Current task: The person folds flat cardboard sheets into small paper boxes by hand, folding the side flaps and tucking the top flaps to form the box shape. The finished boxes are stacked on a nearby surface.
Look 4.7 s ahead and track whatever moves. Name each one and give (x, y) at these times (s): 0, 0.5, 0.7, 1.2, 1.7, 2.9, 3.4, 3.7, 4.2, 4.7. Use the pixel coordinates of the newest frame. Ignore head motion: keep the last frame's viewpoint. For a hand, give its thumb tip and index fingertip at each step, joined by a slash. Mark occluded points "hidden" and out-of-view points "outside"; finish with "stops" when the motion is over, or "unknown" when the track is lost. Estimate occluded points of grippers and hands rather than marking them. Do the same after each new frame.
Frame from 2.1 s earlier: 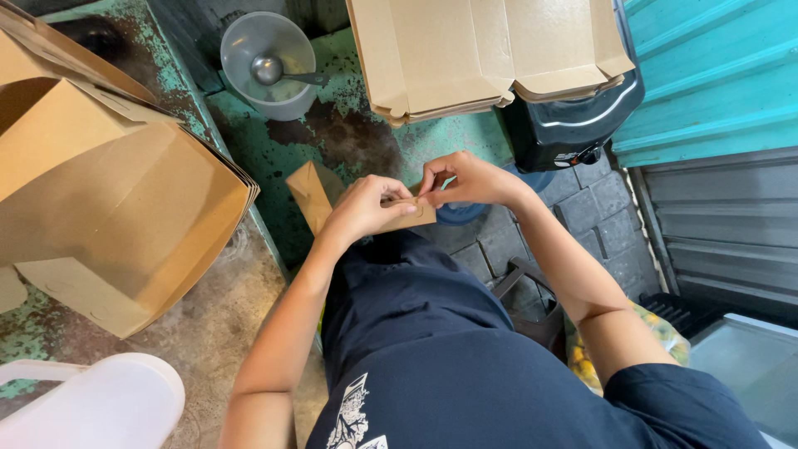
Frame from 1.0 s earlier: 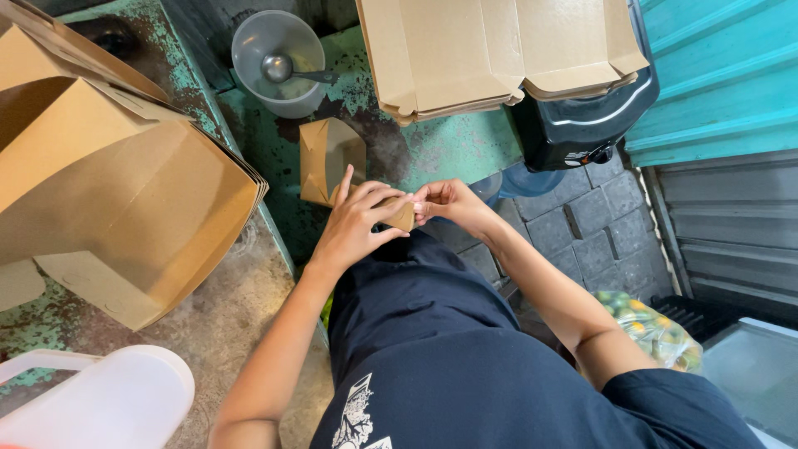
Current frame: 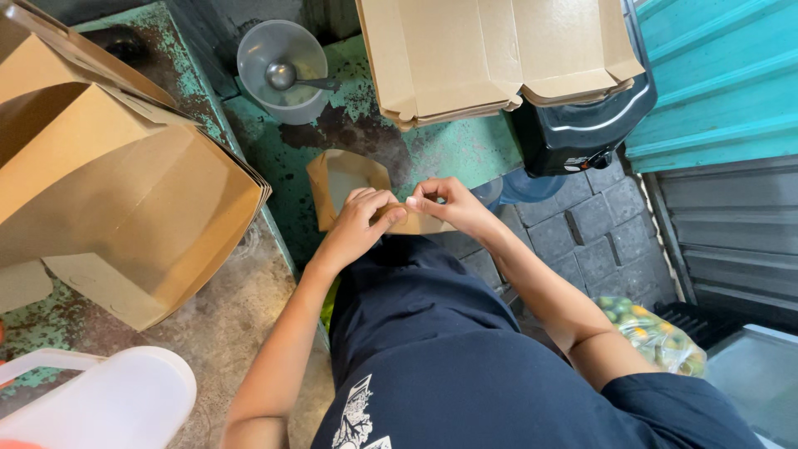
brown cardboard food box: (368, 196) (403, 213) (423, 188) (334, 208) (153, 178) (146, 147) (144, 157) (158, 161) (158, 162) (184, 161)
left hand: (405, 212)/(394, 211) (342, 140)/(356, 162) (308, 131)/(306, 93) (275, 229)/(259, 193) (71, 221)/(102, 215) (54, 230)/(125, 249) (47, 233)/(133, 238) (66, 224)/(95, 220) (81, 221)/(95, 226) (124, 241)/(109, 234)
right hand: (410, 201)/(418, 212) (488, 229)/(485, 222) (530, 150)/(504, 153) (443, 132)/(392, 110) (279, 128)/(253, 85) (209, 52)/(223, 55) (218, 66)/(216, 69) (236, 89)/(216, 56) (240, 89)/(225, 77) (270, 103)/(263, 44)

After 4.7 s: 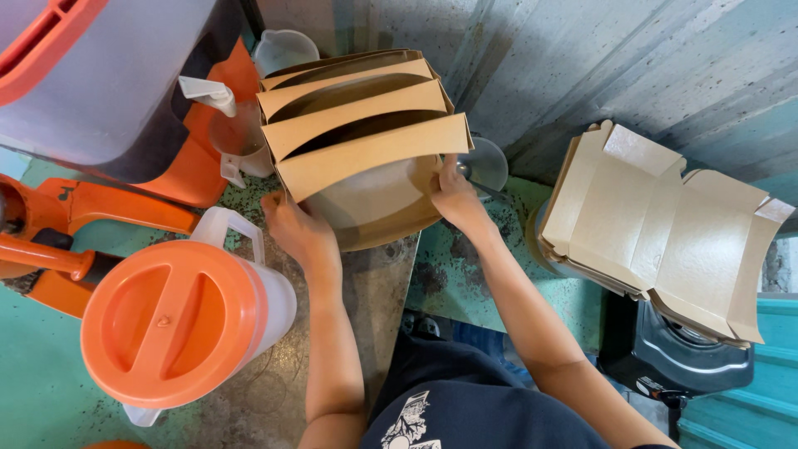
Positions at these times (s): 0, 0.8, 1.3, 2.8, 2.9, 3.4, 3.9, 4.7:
brown cardboard food box: (372, 178) (357, 180) (336, 184) (346, 171) stops
brown die-cut cardboard box sheet: (661, 231) (661, 231) (661, 231) (646, 227) (648, 228) (654, 239) (588, 291) (528, 249)
left hand: (300, 198)/(297, 188) (388, 205)/(363, 175) (387, 208)/(371, 185) (525, 230)/(525, 209) (520, 224)/(517, 201) (524, 224)/(521, 223) (516, 216)/(521, 204) (520, 262)/(513, 251)
right hand: (436, 181)/(460, 146) (427, 190)/(432, 165) (582, 258)/(578, 243) (577, 278)/(581, 265) (576, 279)/(584, 263) (625, 294)/(621, 279) (518, 365)/(517, 345) (520, 285)/(538, 262)

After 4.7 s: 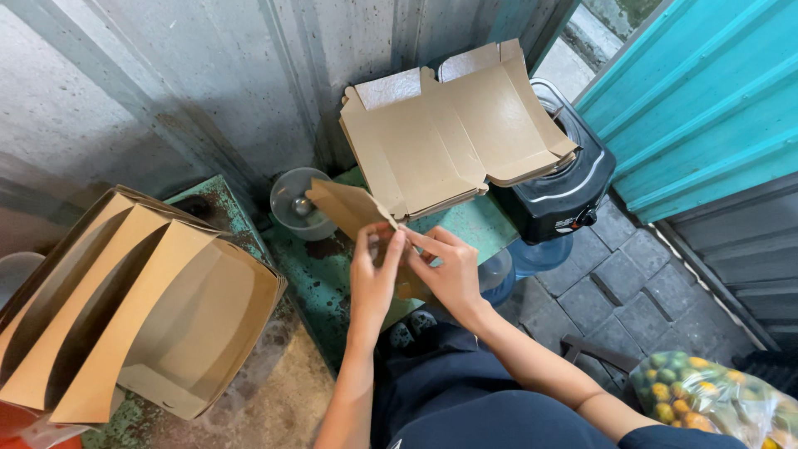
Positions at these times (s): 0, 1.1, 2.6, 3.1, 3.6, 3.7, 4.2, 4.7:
brown die-cut cardboard box sheet: (380, 231) (396, 255) (400, 250) (399, 250) (396, 251) (394, 251) (395, 253) (388, 248)
left hand: (396, 236)/(387, 230) (376, 236)/(387, 232) (391, 242)/(386, 244) (394, 243)/(387, 248) (393, 242)/(381, 249) (382, 240)/(370, 244) (377, 243)/(372, 231) (384, 250)/(380, 238)
right hand: (411, 252)/(404, 226) (404, 226)/(399, 232) (399, 225)/(404, 223) (403, 216)/(403, 222) (393, 225)/(399, 222) (392, 225)/(395, 221) (424, 266)/(420, 259) (418, 260)/(417, 251)

